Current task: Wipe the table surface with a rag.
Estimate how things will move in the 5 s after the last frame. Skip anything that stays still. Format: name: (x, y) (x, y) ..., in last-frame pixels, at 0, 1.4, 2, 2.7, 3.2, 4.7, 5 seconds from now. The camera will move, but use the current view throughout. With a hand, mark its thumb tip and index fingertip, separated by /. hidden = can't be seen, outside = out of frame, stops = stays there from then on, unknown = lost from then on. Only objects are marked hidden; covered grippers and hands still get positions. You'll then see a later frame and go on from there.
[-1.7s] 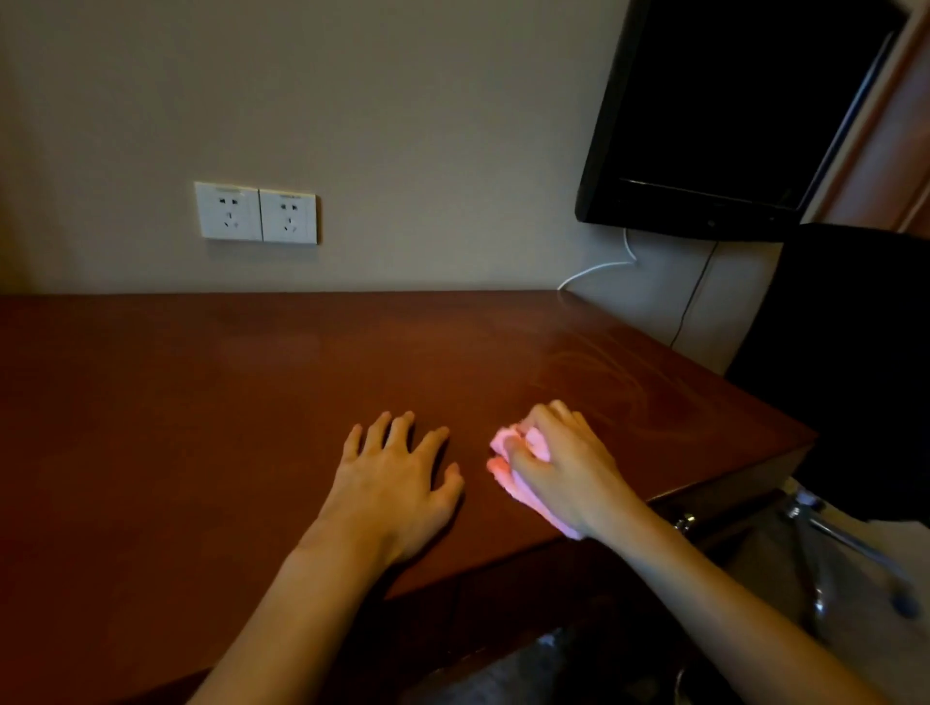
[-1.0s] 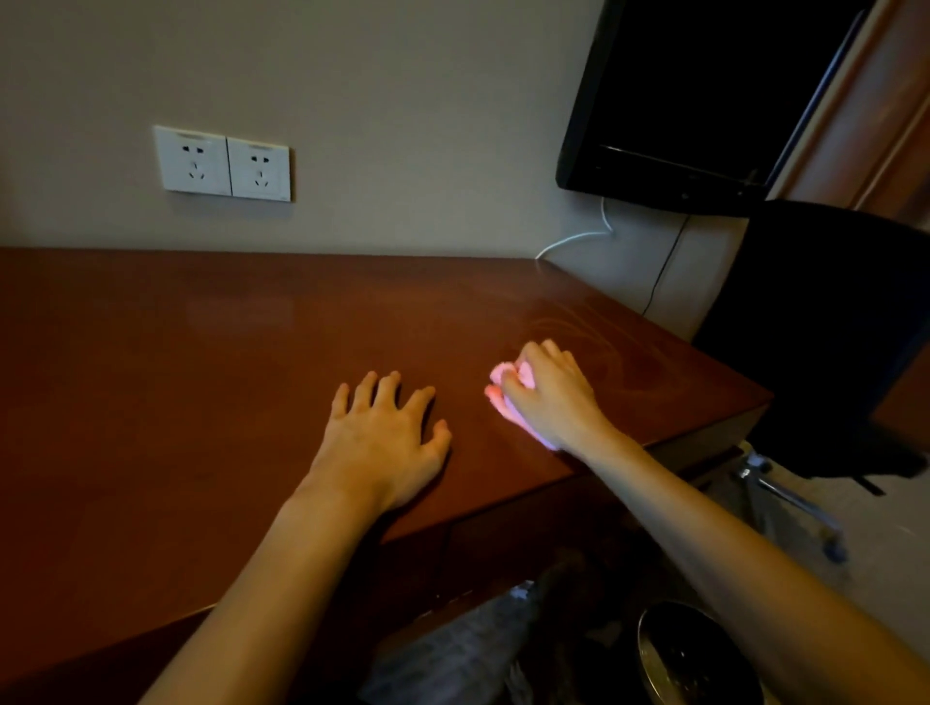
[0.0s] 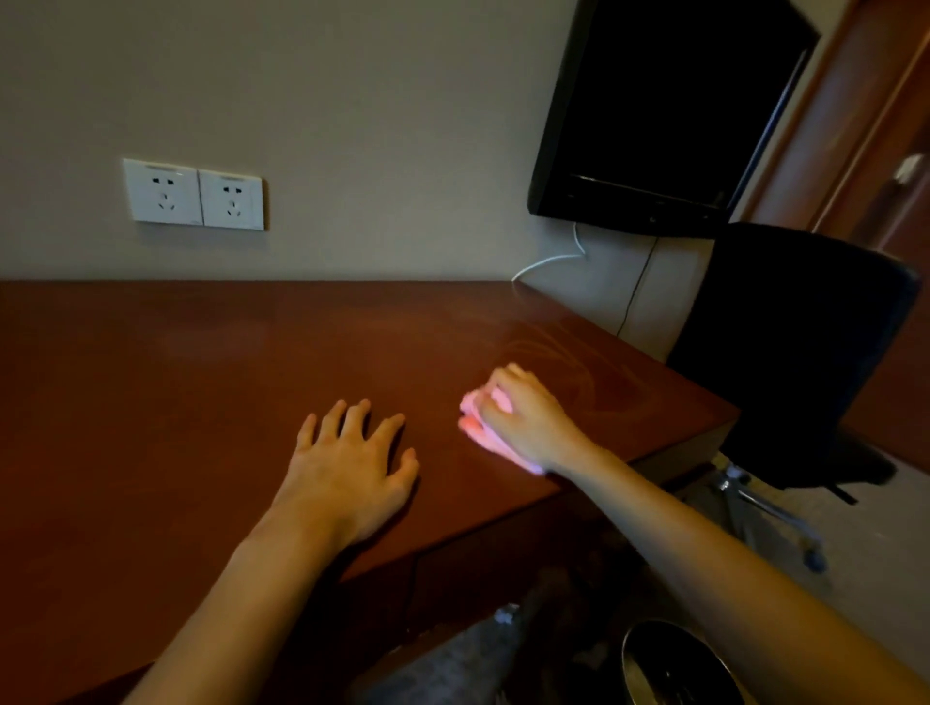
pink rag: (491, 426) (466, 392) (470, 377) (426, 300) (495, 432) (506, 438) (460, 356)
left hand: (415, 444)/(402, 404) (417, 450)/(405, 408) (415, 340)/(401, 320) (413, 342)/(402, 320) stops
right hand: (478, 398)/(486, 407) (462, 369)/(478, 366) (454, 354)/(467, 361) (416, 290)/(435, 301) (485, 413)/(492, 420) (497, 418)/(507, 431) (450, 333)/(464, 341)

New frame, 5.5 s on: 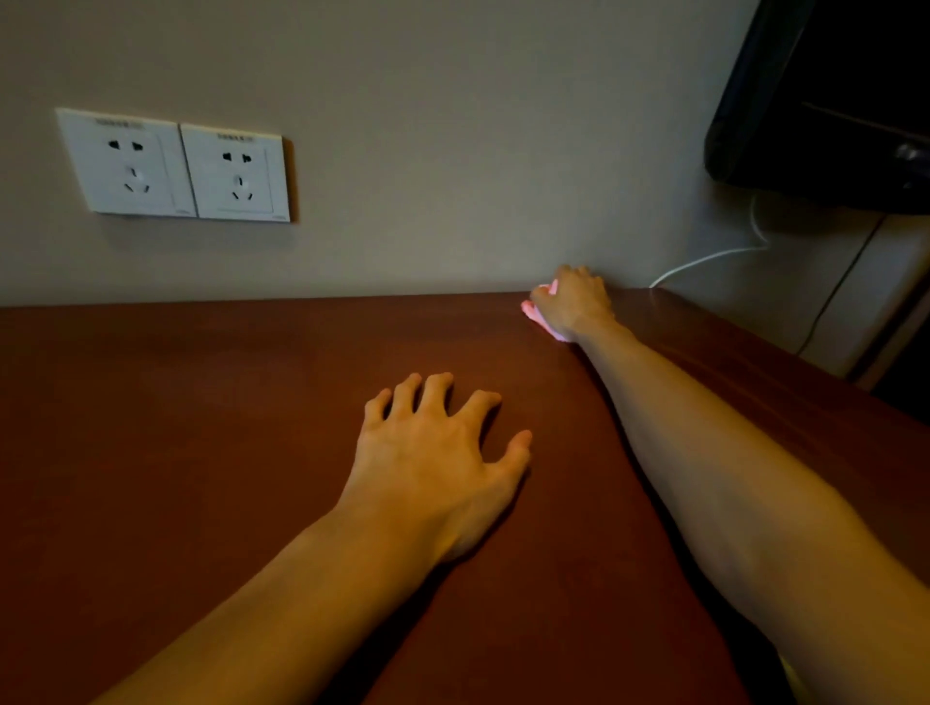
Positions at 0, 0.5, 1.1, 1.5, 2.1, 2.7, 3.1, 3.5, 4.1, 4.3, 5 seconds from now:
pink rag: (548, 311) (698, 597) (571, 350) (560, 309) outside (845, 700) outside (895, 632) outside outside outside
left hand: (533, 429)/(503, 381) (533, 438)/(499, 389) (534, 439)/(503, 383) (529, 426)/(506, 373) (513, 437)/(495, 388) (685, 558)/(619, 469) outside/(715, 574) outside/(701, 578) (812, 583)/(741, 484) (810, 588)/(745, 485) (812, 595)/(743, 488)
right hand: (525, 296)/(549, 304) (658, 537)/(693, 555) (554, 331)/(577, 342) (545, 297)/(573, 307) outside (789, 634)/(832, 654) (879, 594)/(925, 625) (879, 567)/(883, 563) outside outside outside

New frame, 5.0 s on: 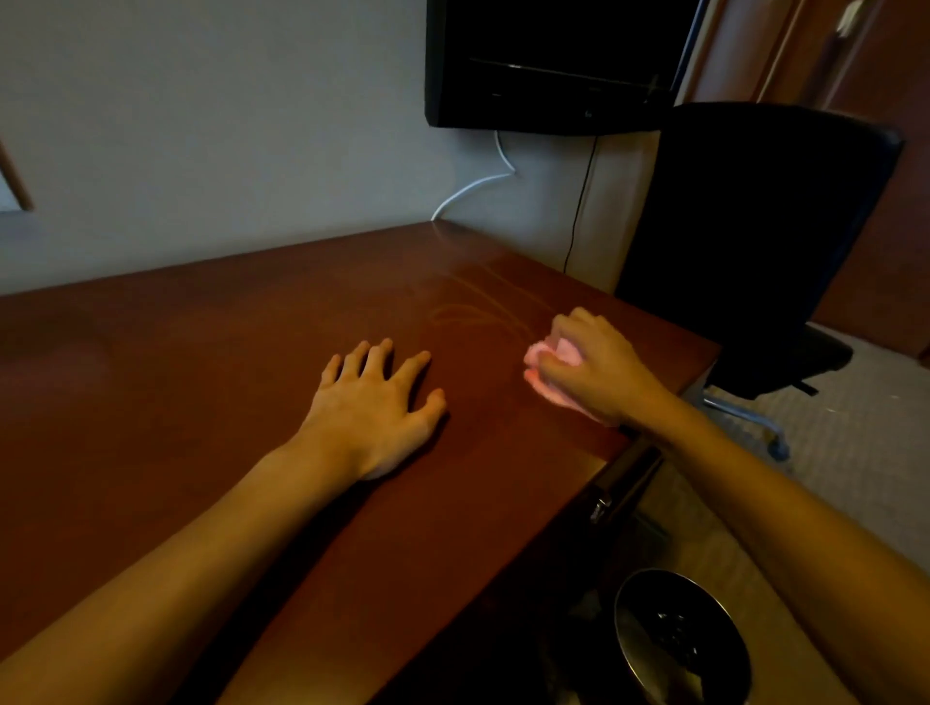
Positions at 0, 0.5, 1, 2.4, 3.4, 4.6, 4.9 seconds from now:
pink rag: (555, 374) (583, 342) (599, 349) (520, 328) (482, 310) (463, 333) (434, 331)
left hand: (445, 390)/(429, 345) (474, 367)/(447, 334) (473, 369)/(448, 330) (469, 369)/(446, 331) (469, 368)/(446, 328) (404, 337)/(393, 304) (405, 340)/(395, 307)
right hand: (537, 355)/(556, 359) (564, 319)/(584, 323) (588, 330)/(606, 337) (503, 307)/(522, 317) (469, 293)/(485, 295) (442, 318)/(449, 320) (418, 319)/(437, 319)

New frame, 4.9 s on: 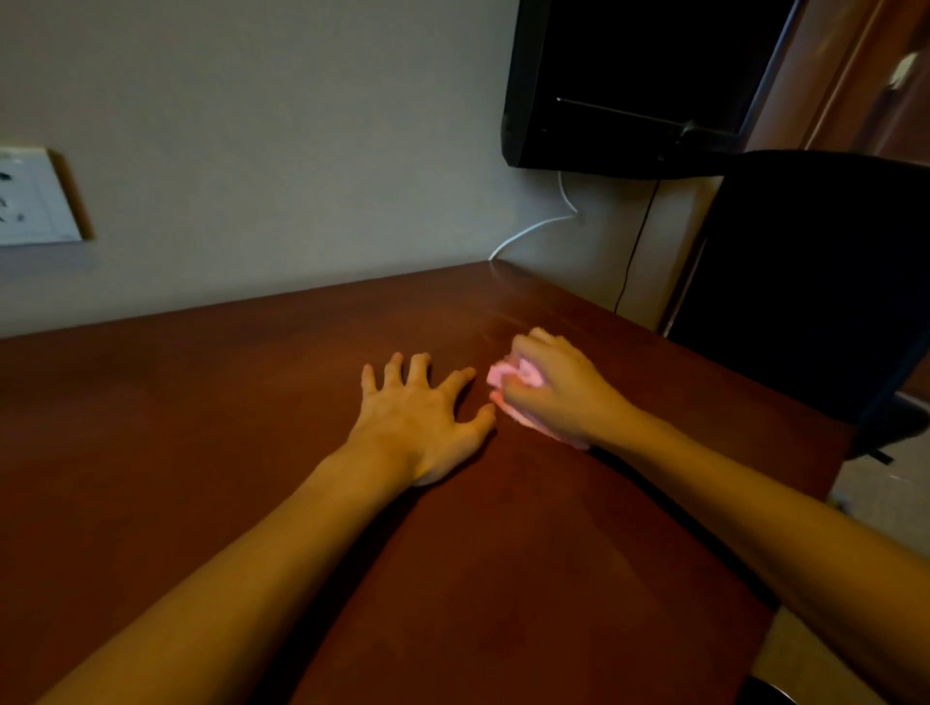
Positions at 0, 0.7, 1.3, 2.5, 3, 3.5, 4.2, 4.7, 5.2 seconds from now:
pink rag: (522, 394) (499, 365) (555, 363) (515, 316) (519, 306) (467, 306) (423, 294) (420, 288) (501, 313)
left hand: (495, 407)/(476, 364) (493, 407)/(476, 363) (456, 359)/(448, 320) (438, 351)/(440, 323) stops
right hand: (504, 379)/(523, 380) (483, 353)/(501, 353) (536, 354)/(548, 350) (497, 306)/(514, 307) (487, 288)/(510, 286) (446, 298)/(458, 301) (411, 286)/(427, 289) (402, 282)/(421, 282) (487, 296)/(503, 300)

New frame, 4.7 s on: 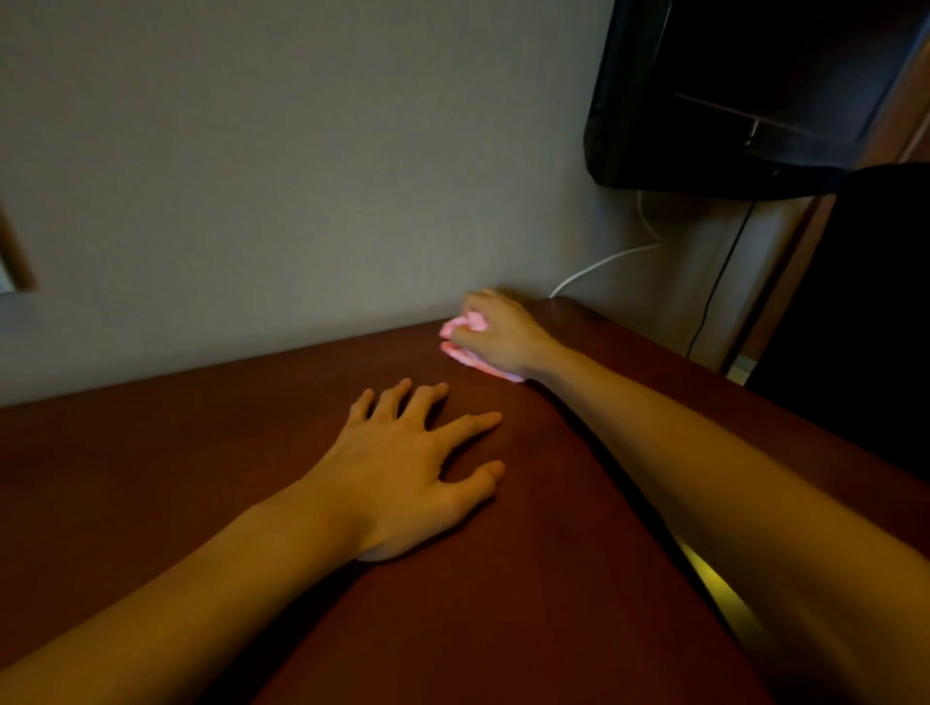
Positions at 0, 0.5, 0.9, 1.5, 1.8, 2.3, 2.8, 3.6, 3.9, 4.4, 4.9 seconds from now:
pink rag: (471, 343) (576, 377) (550, 319) (509, 357) (508, 317) (575, 319) (606, 410) (501, 398) (444, 394) (731, 578) (577, 344)
left hand: (503, 465)/(507, 403) (504, 461)/(509, 405) (506, 455)/(514, 396) (499, 455)/(508, 405) (495, 449)/(512, 402) (490, 446)/(506, 401) (486, 444)/(500, 408) (477, 578)/(473, 481) (468, 562)/(465, 473) (478, 596)/(452, 484) (479, 570)/(473, 469)
right hand: (448, 334)/(472, 335) (559, 354)/(579, 359) (528, 303)/(546, 290) (486, 346)/(496, 348) (484, 308)/(508, 315) (551, 307)/(573, 311) (586, 394)/(585, 387) (486, 390)/(504, 385) (428, 381)/(444, 386) (701, 561)/(714, 556) (560, 337)/(589, 347)

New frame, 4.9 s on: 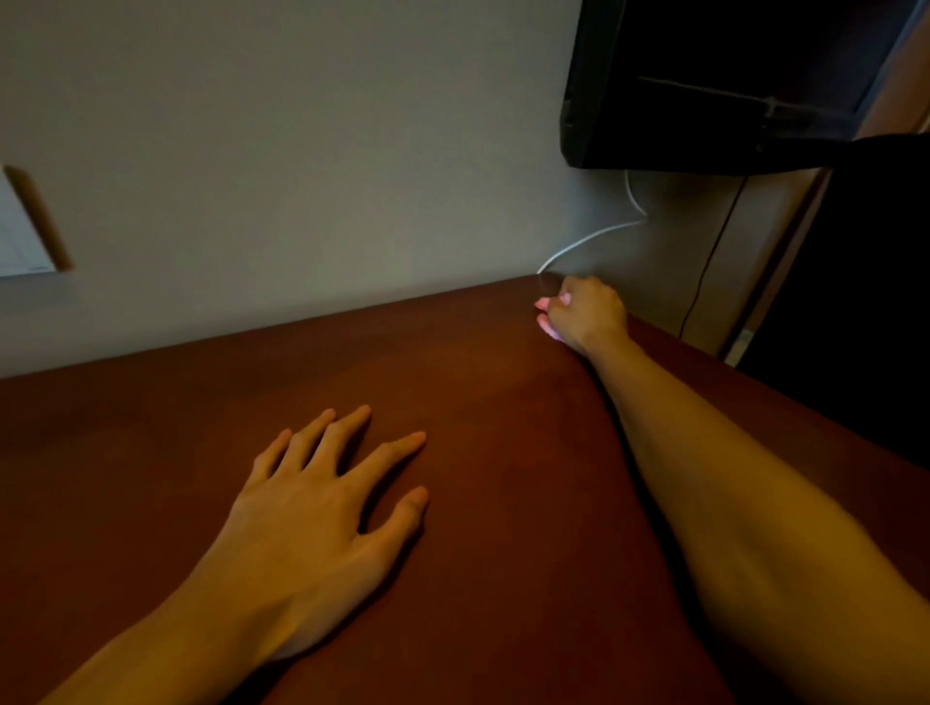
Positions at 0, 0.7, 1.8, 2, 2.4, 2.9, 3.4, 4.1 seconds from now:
pink rag: (555, 315) (506, 564) (84, 561) (147, 422) outside hidden outside outside
left hand: (428, 485)/(436, 415) (409, 478)/(402, 428) unknown
right hand: (539, 309)/(566, 318) (494, 531)/(496, 525) (39, 534)/(83, 525) (116, 400)/(151, 399) outside/(0, 618) unknown

